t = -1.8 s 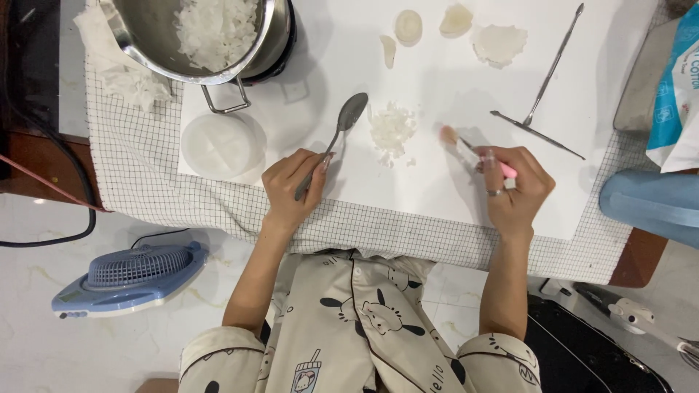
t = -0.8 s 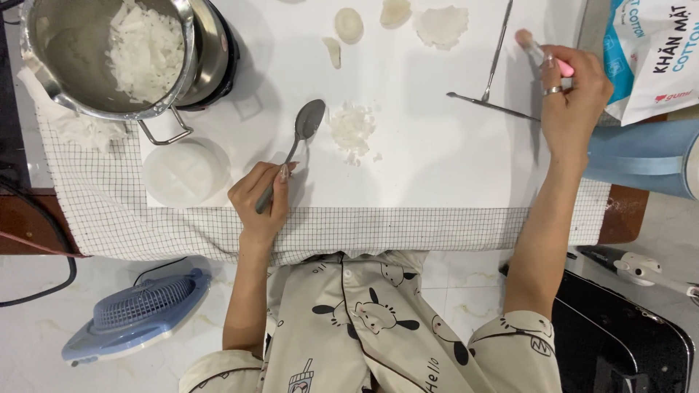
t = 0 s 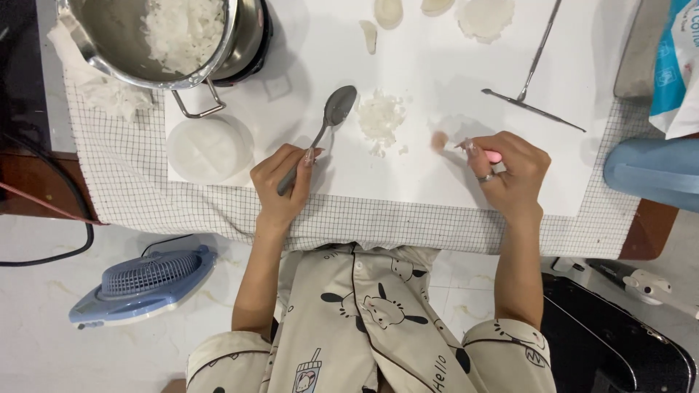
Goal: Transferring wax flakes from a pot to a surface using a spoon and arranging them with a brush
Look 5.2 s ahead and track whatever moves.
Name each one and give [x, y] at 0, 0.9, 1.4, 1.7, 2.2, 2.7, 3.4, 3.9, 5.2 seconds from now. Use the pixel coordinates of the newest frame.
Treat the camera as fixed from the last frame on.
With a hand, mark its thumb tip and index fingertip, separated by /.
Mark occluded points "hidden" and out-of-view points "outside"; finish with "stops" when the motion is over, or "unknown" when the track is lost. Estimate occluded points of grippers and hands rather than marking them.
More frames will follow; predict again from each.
pink-handled brush: [467, 147] [467, 127] [437, 170] [434, 186] [392, 181] [411, 167] [396, 132] [400, 99] [384, 139]
small pile of white wax flakes: [380, 119] [380, 119] [380, 119] [380, 119] [380, 119] [380, 119] [366, 118] [350, 119] [353, 121]
left hand: [309, 151]/[323, 154] [305, 151]/[318, 155] [305, 150]/[319, 155] [305, 151]/[317, 156] [305, 150]/[317, 155] [304, 152]/[315, 169] [301, 151]/[311, 179] [298, 146]/[310, 173] [298, 145]/[316, 167]
right hand: [475, 137]/[472, 148] [467, 132]/[466, 131] [438, 165]/[438, 169] [436, 174]/[435, 184] [397, 176]/[397, 177] [405, 153]/[407, 160] [387, 140]/[387, 132] [398, 110]/[397, 99] [376, 125]/[377, 131]

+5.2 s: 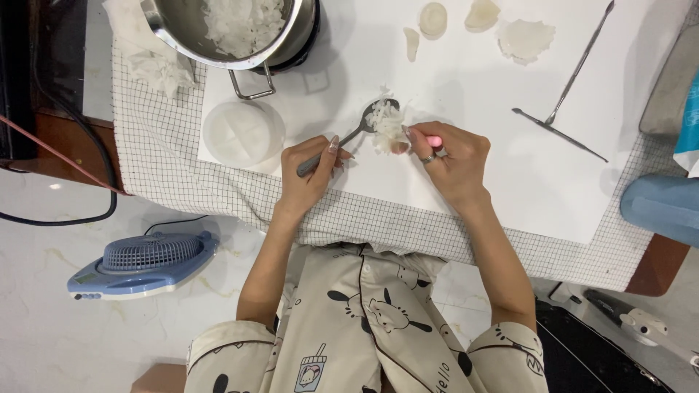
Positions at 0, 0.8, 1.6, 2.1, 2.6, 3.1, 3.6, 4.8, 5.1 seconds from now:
metal spoon: [353, 134] [345, 143] [205, 61] [266, 143] [337, 149] [337, 148] [343, 151] [343, 143] [341, 144]
pink-handled brush: [417, 143] [494, 124] [489, 125] [480, 97] [415, 86] [398, 165] [449, 133] [378, 182] [405, 149]
small pile of white wax flakes: [387, 123] [389, 120] [395, 129] [395, 129] [395, 129] [385, 130] [370, 132] stops
left hand: [335, 138]/[348, 162] [314, 147]/[344, 164] [218, 111]/[202, 92] [273, 190]/[277, 165] [326, 170]/[333, 173] [326, 168]/[331, 171] [330, 171]/[335, 177] [324, 149]/[335, 173] [324, 151]/[335, 173]
right hand: [412, 128]/[411, 135] [532, 105]/[502, 131] [525, 105]/[499, 131] [494, 102]/[483, 100] [421, 99]/[416, 90] [407, 163]/[405, 164] [445, 130]/[447, 132] [387, 182]/[378, 179] [411, 150]/[404, 149]

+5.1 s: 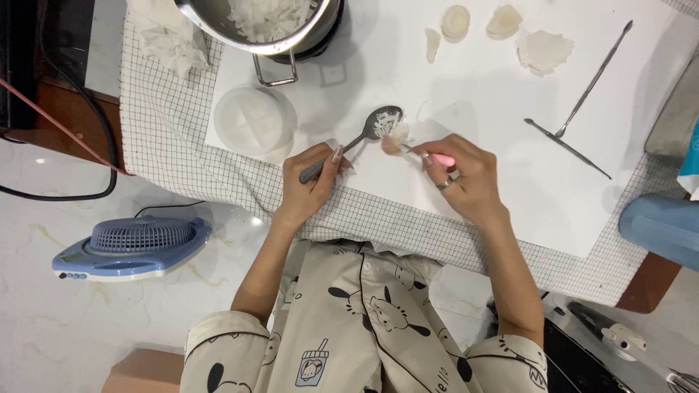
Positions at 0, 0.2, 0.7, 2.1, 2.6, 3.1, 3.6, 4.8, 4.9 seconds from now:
metal spoon: [355, 141] [356, 141] [355, 142] [352, 149] [226, 68] [228, 55] [363, 131] [355, 148] [356, 149]
pink-handled brush: [418, 152] [455, 151] [421, 141] [509, 130] [499, 134] [497, 133] [446, 125] [450, 158] [434, 157]
small pile of white wax flakes: [389, 127] [388, 122] [386, 123] [391, 133] outside hidden hidden hidden hidden
left hand: [337, 147]/[346, 170] [338, 149]/[346, 171] [338, 148]/[347, 170] [322, 157]/[351, 172] [209, 120]/[254, 93] [249, 93]/[224, 67] [357, 167]/[349, 155] [338, 165]/[337, 178] [341, 166]/[337, 181]
right hand: [425, 153]/[418, 151] [461, 152]/[455, 144] [417, 143]/[418, 141] [542, 118]/[518, 134] [528, 119]/[505, 138] [524, 123]/[503, 137] [456, 128]/[447, 118] [449, 144]/[450, 153] [430, 144]/[434, 154]

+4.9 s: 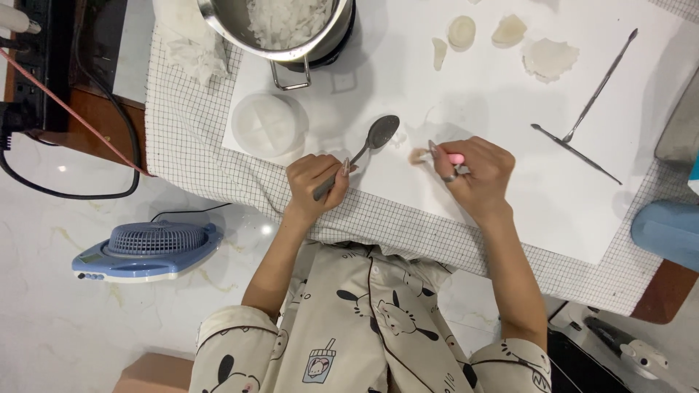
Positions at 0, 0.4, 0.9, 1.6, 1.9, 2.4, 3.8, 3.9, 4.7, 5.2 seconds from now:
pink-handled brush: [437, 157] [445, 144] [431, 142] [417, 162] [414, 146] [431, 146] [458, 145] [435, 148] [432, 156] [452, 148]
left hand: [347, 166]/[343, 181] [345, 163]/[341, 181] [345, 157]/[342, 180] [346, 157]/[349, 167] [345, 162]/[351, 167] [331, 147]/[339, 170] [338, 160]/[337, 182] [338, 160]/[338, 182] [338, 157]/[338, 181] [323, 147]/[347, 163]
right hand: [433, 144]/[437, 155] [442, 132]/[444, 144] [428, 131]/[429, 143] [413, 149]/[417, 162] [408, 136]/[411, 146] [431, 138]/[430, 144] [458, 138]/[458, 146] [434, 143]/[436, 147] [428, 142]/[430, 155] [469, 140]/[455, 147]

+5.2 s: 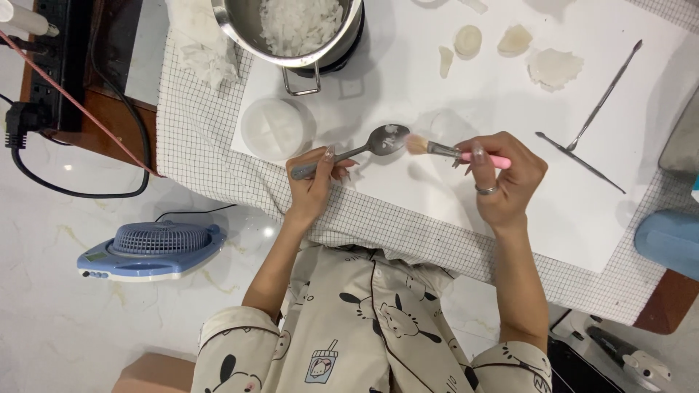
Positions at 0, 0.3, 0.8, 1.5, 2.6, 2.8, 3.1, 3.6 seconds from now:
metal spoon: [356, 152] [348, 159] [204, 70] [221, 123] [347, 175] [337, 175] [237, 133] [213, 75]
pink-handled brush: [459, 154] [492, 146] [305, 32] [405, 29] [442, 142] [489, 136] [398, 94] [344, 19]
left hand: [332, 150]/[354, 167] [314, 173]/[345, 171] [187, 96]/[233, 79] [202, 172]/[223, 158] [326, 178]/[348, 188] [302, 180]/[333, 183] [207, 182]/[247, 157] [190, 131]/[224, 124]
right hand: [476, 146]/[462, 153] [544, 148]/[510, 140] [314, 31]/[309, 26] [418, 7]/[406, 25] [441, 129]/[446, 145] [505, 124]/[489, 132] [420, 112]/[404, 88] [357, 18]/[347, 4]

